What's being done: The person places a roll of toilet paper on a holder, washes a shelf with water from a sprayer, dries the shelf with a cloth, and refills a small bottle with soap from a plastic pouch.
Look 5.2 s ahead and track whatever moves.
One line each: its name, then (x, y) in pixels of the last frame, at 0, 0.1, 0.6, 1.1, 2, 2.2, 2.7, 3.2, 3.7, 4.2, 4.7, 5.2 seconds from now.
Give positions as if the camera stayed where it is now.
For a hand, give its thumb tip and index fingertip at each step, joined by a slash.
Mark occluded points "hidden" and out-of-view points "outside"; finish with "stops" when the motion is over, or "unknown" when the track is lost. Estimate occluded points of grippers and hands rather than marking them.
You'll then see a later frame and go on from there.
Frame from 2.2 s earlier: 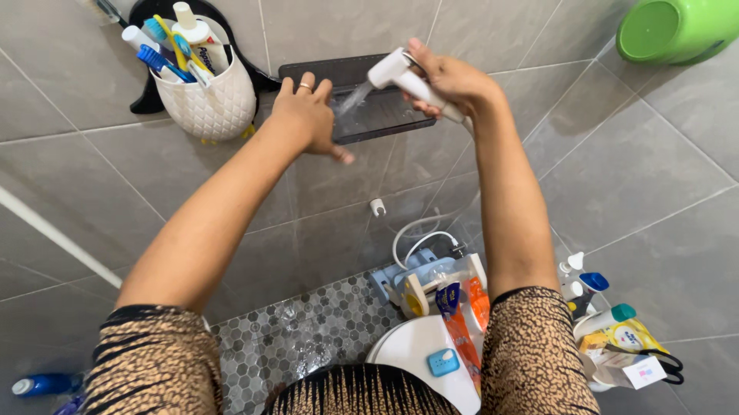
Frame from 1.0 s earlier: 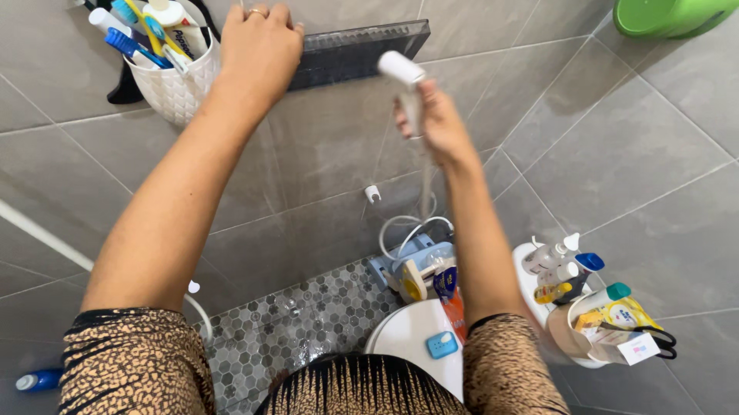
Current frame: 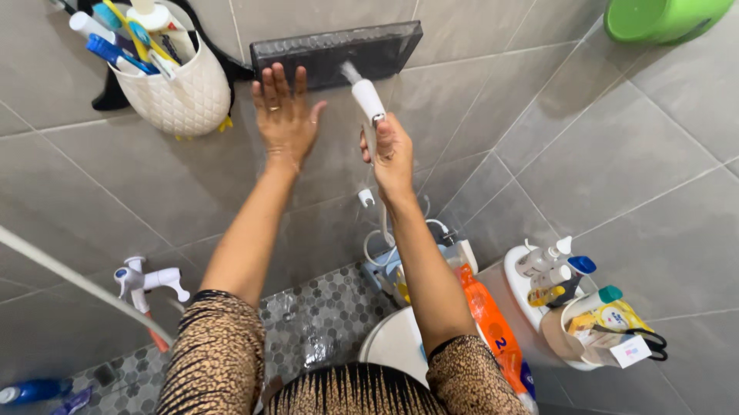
white handheld bidet sprayer: (369, 111) (370, 111) (370, 104) (376, 129) (348, 110) (326, 90) (315, 88) (308, 85) (304, 82) (311, 87) (323, 83) (342, 77)
dark translucent folding shelf: (335, 54) (335, 54) (335, 54) (335, 54) (311, 116) (312, 110) stops
left hand: (325, 102)/(295, 67) (348, 92)/(318, 53) (338, 92)/(307, 50) (349, 98)/(287, 95) (268, 135)/(257, 118) (265, 127)/(249, 109) (259, 113)/(250, 101) (249, 105)/(249, 102) (251, 98)/(248, 100) (270, 117)/(258, 121) (289, 110)/(263, 146) (301, 124)/(278, 130)
right hand: (387, 122)/(365, 129) (389, 124)/(365, 126) (391, 120)/(367, 123) (387, 135)/(369, 139) (355, 83)/(358, 129) (332, 61)/(336, 111) (318, 62)/(326, 112) (312, 56)/(321, 108) (309, 53)/(318, 106) (316, 54)/(325, 110) (325, 45)/(334, 104) (344, 40)/(352, 99)

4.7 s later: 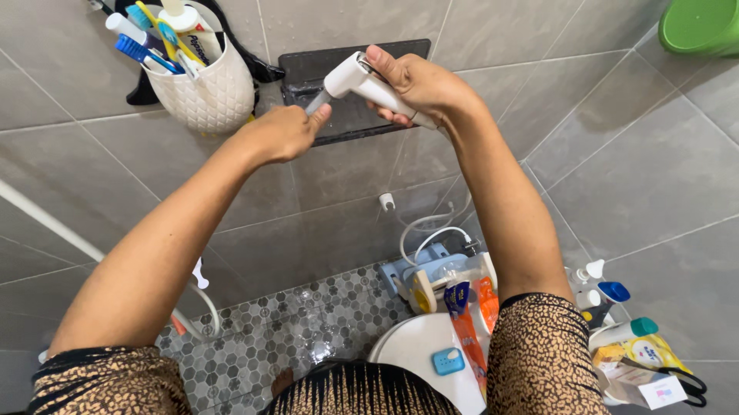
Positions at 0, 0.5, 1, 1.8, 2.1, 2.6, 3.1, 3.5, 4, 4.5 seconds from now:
white handheld bidet sprayer: (365, 84) (384, 79) (451, 80) (444, 86) (424, 86) (431, 77) (492, 116) (479, 120) stops
dark translucent folding shelf: (356, 115) (356, 115) (356, 115) (356, 115) (356, 115) (370, 107) (371, 63) (376, 56) stops
left hand: (329, 108)/(300, 142) (339, 122)/(316, 127) (354, 109)/(342, 130) (341, 123)/(297, 128) (337, 129)/(295, 125) (345, 138)/(355, 113) (335, 65)/(341, 51) (331, 54)/(338, 45) (326, 59)/(336, 45) (326, 60)/(337, 47)
right hand: (371, 47)/(373, 105) (390, 42)/(391, 101) (465, 41)/(449, 98) (460, 45)/(445, 104) (437, 47)/(423, 100) (440, 40)/(430, 92) (523, 81)/(481, 112) (509, 85)/(469, 116) (503, 85)/(465, 116) (502, 86)/(464, 120)

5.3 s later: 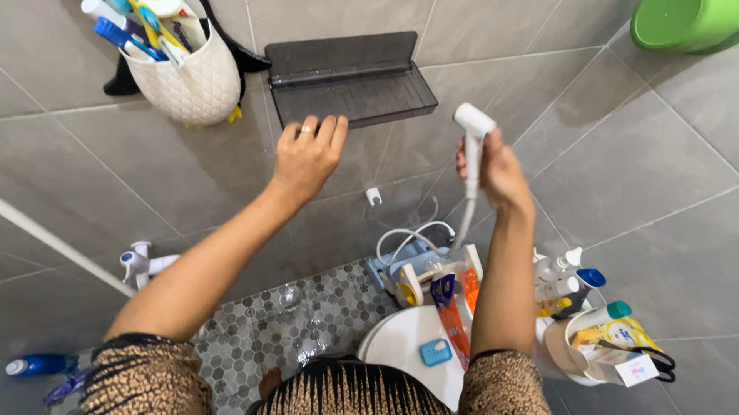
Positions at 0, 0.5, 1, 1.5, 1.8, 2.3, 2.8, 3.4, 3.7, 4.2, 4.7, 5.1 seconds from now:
white handheld bidet sprayer: (473, 138) (402, 180) (379, 170) (379, 174) (382, 176) (387, 181) (393, 187) stops
yellow cloth: hidden hidden hidden outside outside outside outside (245, 376) (478, 205) (346, 27) (345, 38) (339, 69)
left hand: (331, 139)/(339, 117) (302, 227)/(326, 194) (239, 274)/(251, 236) (155, 360)/(149, 323) outside outside outside (194, 342)/(197, 330) (287, 217)/(289, 188) (322, 138)/(284, 101) (322, 135)/(288, 99) (324, 138)/(282, 96)
right hand: (496, 129)/(463, 144) (392, 186)/(398, 186) (365, 174)/(375, 170) (353, 185)/(363, 176) unknown

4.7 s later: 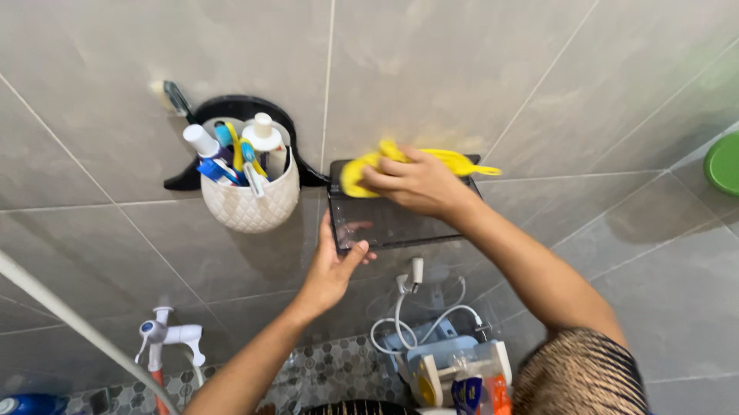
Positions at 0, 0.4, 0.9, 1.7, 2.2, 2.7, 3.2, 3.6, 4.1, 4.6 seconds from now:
yellow cloth: (398, 167) (389, 191) (372, 192) (371, 211) (468, 206) (446, 207) (473, 250) (445, 238) (428, 239) (391, 233)
left hand: (363, 242)/(339, 203) (364, 245)/(335, 200) (361, 251)/(331, 203) (359, 255)/(329, 206) (353, 257)/(330, 201) (351, 255)/(318, 199) (349, 257)/(340, 230) (346, 257)/(338, 240) (349, 259)/(341, 242) (346, 246)/(345, 238)
right hand: (394, 192)/(369, 177) (371, 216)/(353, 198) (373, 214)/(352, 189) (373, 232)/(346, 223) (477, 223)/(463, 210) (443, 226)/(426, 207) (456, 267)/(465, 243) (463, 245)/(463, 224) (472, 242)/(459, 222) (438, 237)/(421, 223)

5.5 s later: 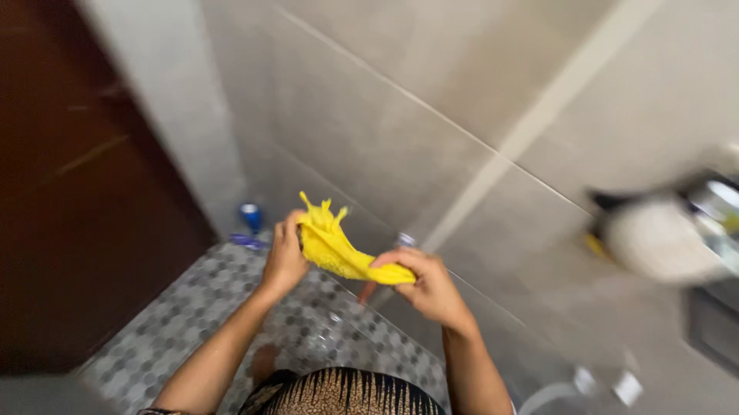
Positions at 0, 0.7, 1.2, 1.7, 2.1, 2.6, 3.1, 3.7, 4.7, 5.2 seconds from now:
yellow cloth: (341, 250) (168, 258) (199, 263) (162, 258) (191, 204) hidden hidden hidden hidden hidden
left hand: (322, 251)/(311, 226) (183, 254)/(166, 238) (166, 210)/(166, 209) (151, 206)/(156, 208) (230, 250)/(212, 245) outside outside outside outside outside
right hand: (384, 284)/(377, 273) (183, 252)/(182, 238) (171, 206)/(169, 206) (167, 200)/(167, 203) (245, 270)/(239, 260) outside outside outside outside unknown

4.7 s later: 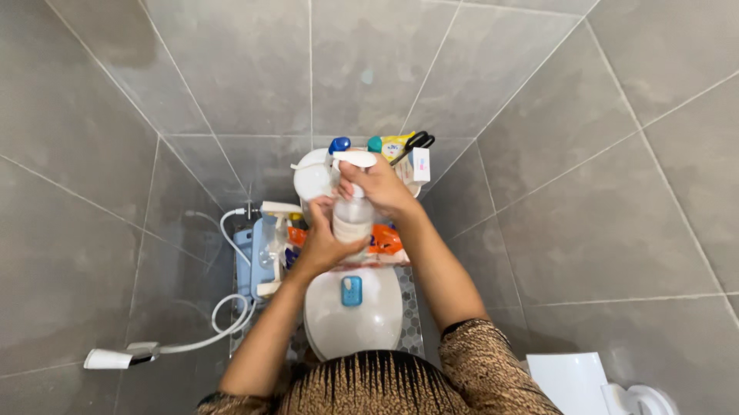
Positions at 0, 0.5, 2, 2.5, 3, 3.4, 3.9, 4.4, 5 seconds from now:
clear labeled soap bottle: (352, 219) (356, 244) (337, 210) (357, 193) (364, 184) (368, 192) (360, 209) (372, 218) (380, 228)
white pump dispenser top: (356, 163) (427, 126) (377, 182) stops
black-handled scissors: (413, 144) (413, 144) (413, 144) (409, 145) (507, 112) (449, 222) (430, 305) (426, 296) (411, 291)
left hand: (365, 240)/(339, 200) (363, 257)/(358, 219) (344, 223)/(328, 194) (362, 208)/(345, 179) (368, 204)/(341, 160) (372, 216)/(354, 179) (367, 224)/(348, 190) (375, 227)/(358, 192) (388, 249)/(369, 207)
right hand: (346, 158)/(343, 168) (424, 98)/(409, 119) (374, 174)/(382, 163) (413, 142)/(417, 134) (525, 120)/(523, 116) (480, 234)/(461, 234) (436, 340)/(417, 323) (440, 318)/(420, 319) (398, 302)/(405, 293)

